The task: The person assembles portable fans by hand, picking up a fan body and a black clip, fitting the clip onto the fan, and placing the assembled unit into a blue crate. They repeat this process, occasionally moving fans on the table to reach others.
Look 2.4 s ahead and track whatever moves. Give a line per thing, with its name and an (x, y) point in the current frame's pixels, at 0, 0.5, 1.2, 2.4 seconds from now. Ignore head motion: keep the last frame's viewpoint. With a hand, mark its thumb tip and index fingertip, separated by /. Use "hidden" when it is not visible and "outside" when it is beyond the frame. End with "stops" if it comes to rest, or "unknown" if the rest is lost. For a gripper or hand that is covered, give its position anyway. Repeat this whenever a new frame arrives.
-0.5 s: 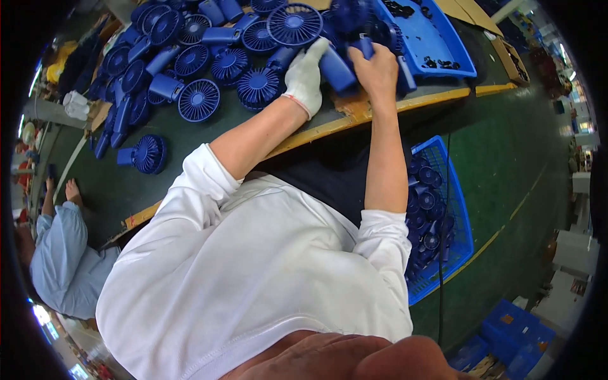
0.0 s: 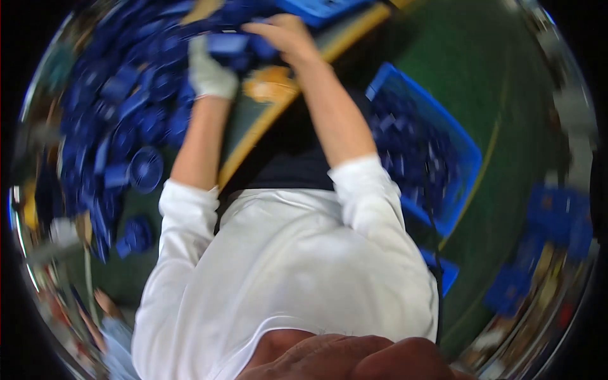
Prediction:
bunch of blue portable fans: (231, 40) (230, 50) (385, 169) hidden
left hand: (198, 37)/(208, 32) (199, 74)/(217, 58) (386, 170)/(373, 180) (376, 181)/(377, 176)
right hand: (244, 32)/(255, 36) (232, 65)/(238, 63) (388, 190)/(385, 185) (381, 153)/(384, 150)

